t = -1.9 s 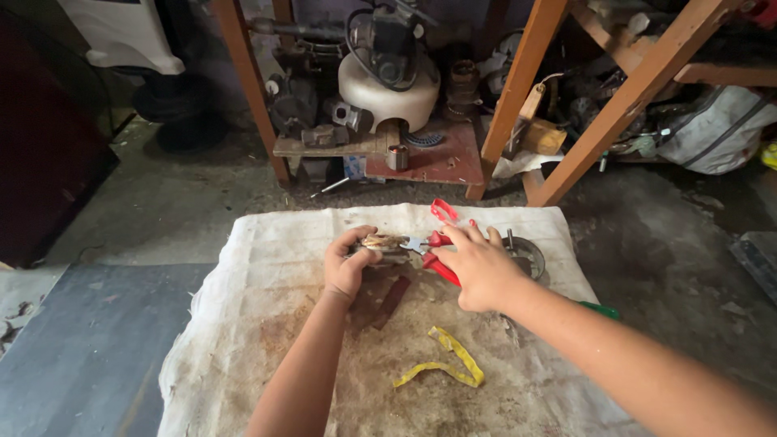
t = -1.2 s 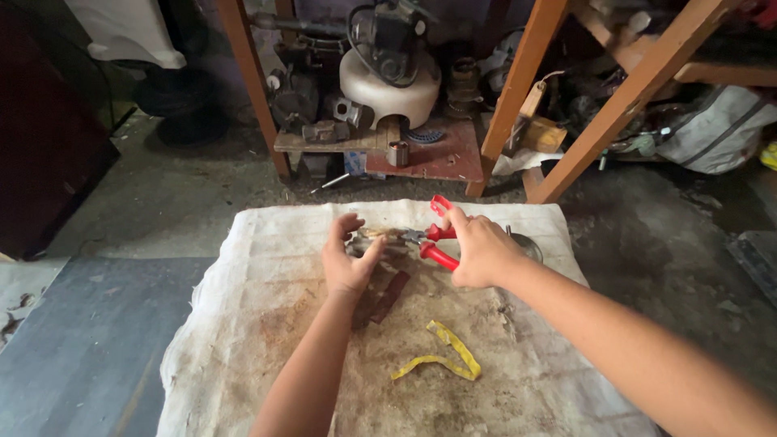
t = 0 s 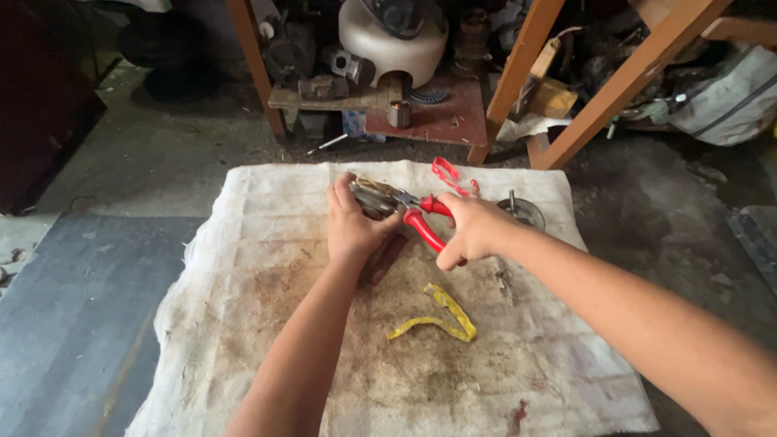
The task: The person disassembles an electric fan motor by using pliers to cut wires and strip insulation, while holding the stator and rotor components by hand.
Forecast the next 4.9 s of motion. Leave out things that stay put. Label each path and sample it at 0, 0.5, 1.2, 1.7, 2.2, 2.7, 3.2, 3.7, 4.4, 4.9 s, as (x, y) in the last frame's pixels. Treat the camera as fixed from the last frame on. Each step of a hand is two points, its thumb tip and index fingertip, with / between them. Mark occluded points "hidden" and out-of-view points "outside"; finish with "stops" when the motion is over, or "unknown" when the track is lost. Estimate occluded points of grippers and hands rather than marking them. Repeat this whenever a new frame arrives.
red-handled pliers: (422, 212) (420, 199) (427, 205) (422, 216) (424, 206) (427, 218) (429, 206) (455, 205) (450, 216) (444, 220)
left hand: (402, 213)/(353, 174) (400, 205)/(348, 178) (402, 210)/(352, 179) (399, 215)/(351, 183) (391, 209)/(341, 186) (391, 210)/(343, 186) (394, 220)/(348, 182) (394, 219)/(349, 180) (398, 219)/(385, 182) (396, 211)/(374, 182)
right hand: (446, 267)/(438, 211) (463, 235)/(435, 174) (455, 244)/(444, 222) (443, 260)/(422, 218) (469, 243)/(432, 219) (462, 253)/(429, 221) (454, 246)/(425, 208) (444, 242)/(453, 234) (449, 246)/(448, 223) (446, 247)/(445, 223)

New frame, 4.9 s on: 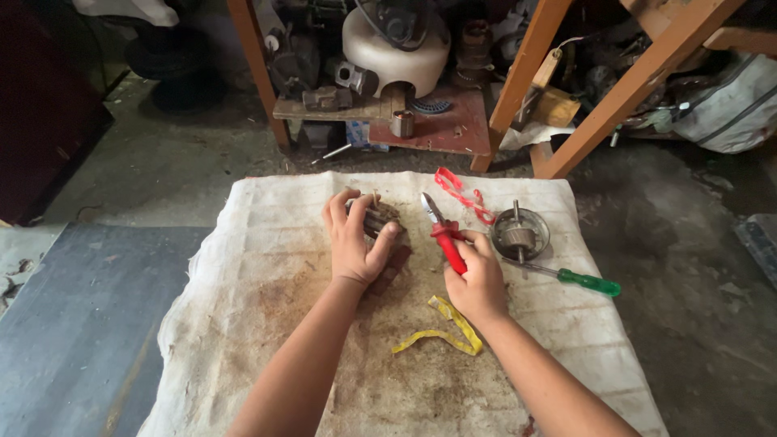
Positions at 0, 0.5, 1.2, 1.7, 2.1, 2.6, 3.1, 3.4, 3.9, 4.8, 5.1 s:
green-handled screwdriver: (565, 276) (565, 276) (565, 276) (565, 276) (565, 276) (565, 276) (565, 276) (565, 276) (582, 228) (433, 227) (431, 216)
left hand: (397, 226)/(374, 197) (371, 214)/(369, 206) (395, 231)/(376, 197) (383, 249)/(375, 207) (406, 234)/(381, 213) (378, 241)/(352, 198) (377, 224)/(352, 190) (379, 223)/(352, 191) (382, 230)/(358, 192) (380, 229)/(357, 196) (385, 224)/(356, 193)
right hand: (448, 261)/(446, 237) (445, 263)/(445, 241) (445, 262)/(448, 242) (445, 262)/(451, 241) (444, 263)/(449, 241) (445, 259)/(448, 238) (441, 260)/(449, 238) (546, 275)/(545, 245) (593, 242)/(596, 227) (435, 233)/(436, 245) (434, 221)/(440, 233)

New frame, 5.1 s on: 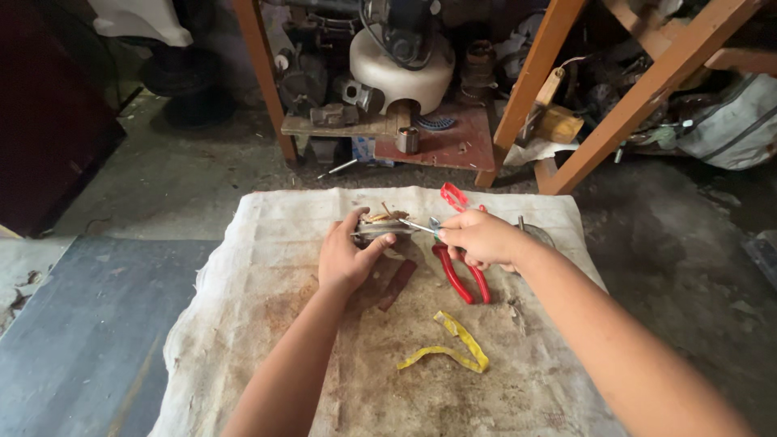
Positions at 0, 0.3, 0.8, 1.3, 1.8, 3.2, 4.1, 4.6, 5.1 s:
motor stator with copper windings: (384, 228) (382, 218) stops
green-handled screwdriver: (441, 233) (438, 214) (434, 209) (432, 208) (431, 209) (434, 226) stops
left hand: (393, 239)/(364, 209) (390, 216)/(365, 210) (388, 206)/(367, 209) (388, 206)/(363, 207) (388, 206)/(365, 208) (390, 209)/(359, 204) (391, 210)/(359, 206) (391, 206)/(365, 213) (390, 204)/(365, 212)
right hand: (441, 236)/(448, 248) (440, 213)/(437, 222) (433, 206)/(433, 215) (427, 211)/(435, 196) (426, 212)/(435, 194) (440, 222)/(436, 243) (439, 228)/(437, 243) (431, 225)/(434, 243) (431, 230)/(439, 230)

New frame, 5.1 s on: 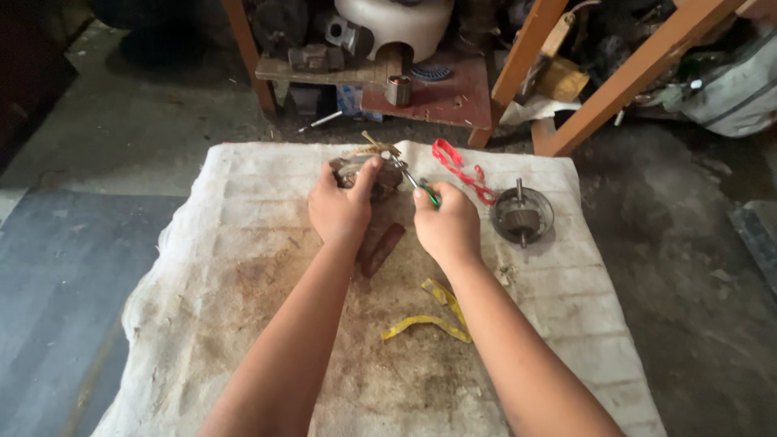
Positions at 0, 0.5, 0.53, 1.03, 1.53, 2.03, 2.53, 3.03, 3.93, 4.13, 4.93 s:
motor stator with copper windings: (367, 174) (363, 174) (364, 175) (366, 175) (365, 176) (367, 197) (370, 213) stops
green-handled screwdriver: (424, 187) (425, 196) (427, 198) (476, 212) stops
left hand: (378, 162)/(351, 170) (379, 167)/(341, 173) (379, 167)/(340, 174) (377, 169)/(336, 158) (376, 169)/(335, 160) (379, 213)/(344, 182) (297, 215)/(260, 188) (243, 198)/(208, 227) (259, 193)/(201, 176) (367, 241)/(321, 174) (382, 241)/(341, 188)
right hand: (421, 192)/(430, 193) (428, 206)/(428, 216) (430, 209)/(430, 215) (445, 251)/(459, 221) (440, 259)/(455, 234) (446, 259)/(456, 238) (567, 243)/(595, 221) (574, 226)/(567, 244) (584, 233)/(605, 228) (490, 251)/(497, 229) (432, 254)/(450, 243)

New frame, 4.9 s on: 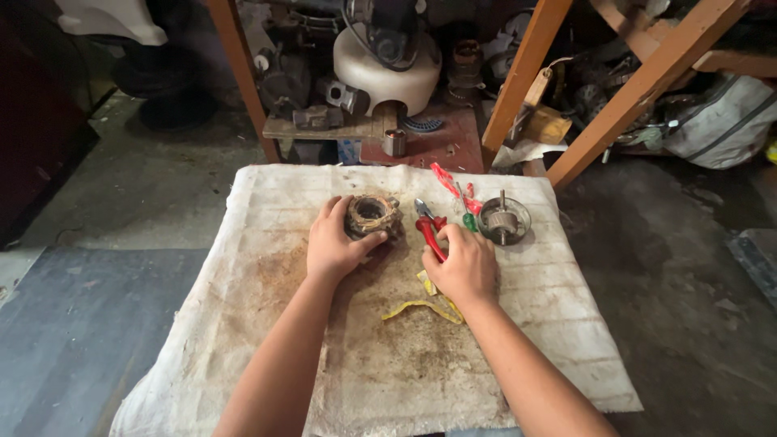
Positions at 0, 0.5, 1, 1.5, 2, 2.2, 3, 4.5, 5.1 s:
red-handled pliers: (431, 226) (428, 225) (421, 216) (420, 215) (407, 232) (420, 233) (411, 230) (425, 216) (438, 218)
left hand: (386, 237)/(351, 196) (378, 239)/(349, 190) (373, 223)/(350, 187) (389, 219)/(342, 190) (387, 219)/(342, 196) (392, 225)/(348, 195) (392, 233)/(356, 204) (402, 232)/(346, 205) (407, 236)/(357, 199)
right hand: (428, 248)/(442, 238) (431, 253)/(439, 243) (414, 252)/(426, 245) (412, 257)/(419, 241) (425, 274)/(411, 242) (446, 281)/(423, 249) (436, 279)/(448, 271) (455, 257)/(428, 250) (477, 254)/(443, 239)

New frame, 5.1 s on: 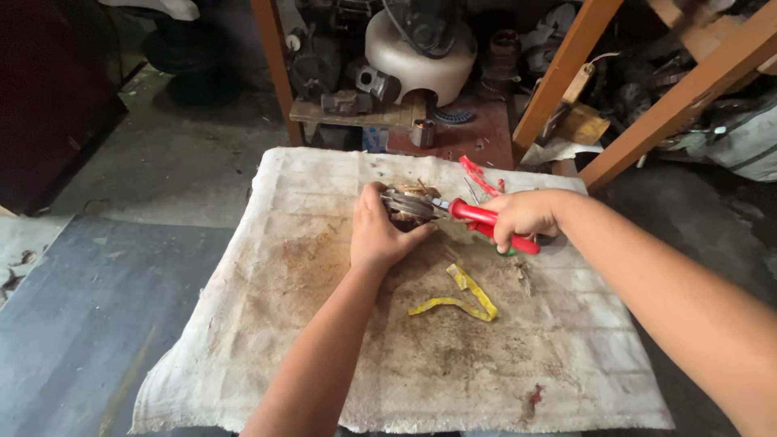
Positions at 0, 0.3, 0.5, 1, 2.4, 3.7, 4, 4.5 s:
red-handled pliers: (460, 211) (455, 213) (453, 215) (455, 215) (465, 229) (478, 243) (476, 238) (469, 234)
left hand: (431, 227)/(382, 187) (433, 226)/(381, 192) (432, 226)/(379, 191) (433, 225)/(379, 193) (391, 192)/(371, 197) (414, 209)/(389, 198) (416, 210)/(393, 201) (414, 209)/(395, 199)
right hand: (502, 250)/(466, 233) (487, 249)/(457, 244) (481, 251)/(459, 243) (476, 249)/(464, 246) (471, 256)/(474, 235) (497, 289)/(484, 247) (496, 281)/(479, 237) (488, 277)/(472, 237)

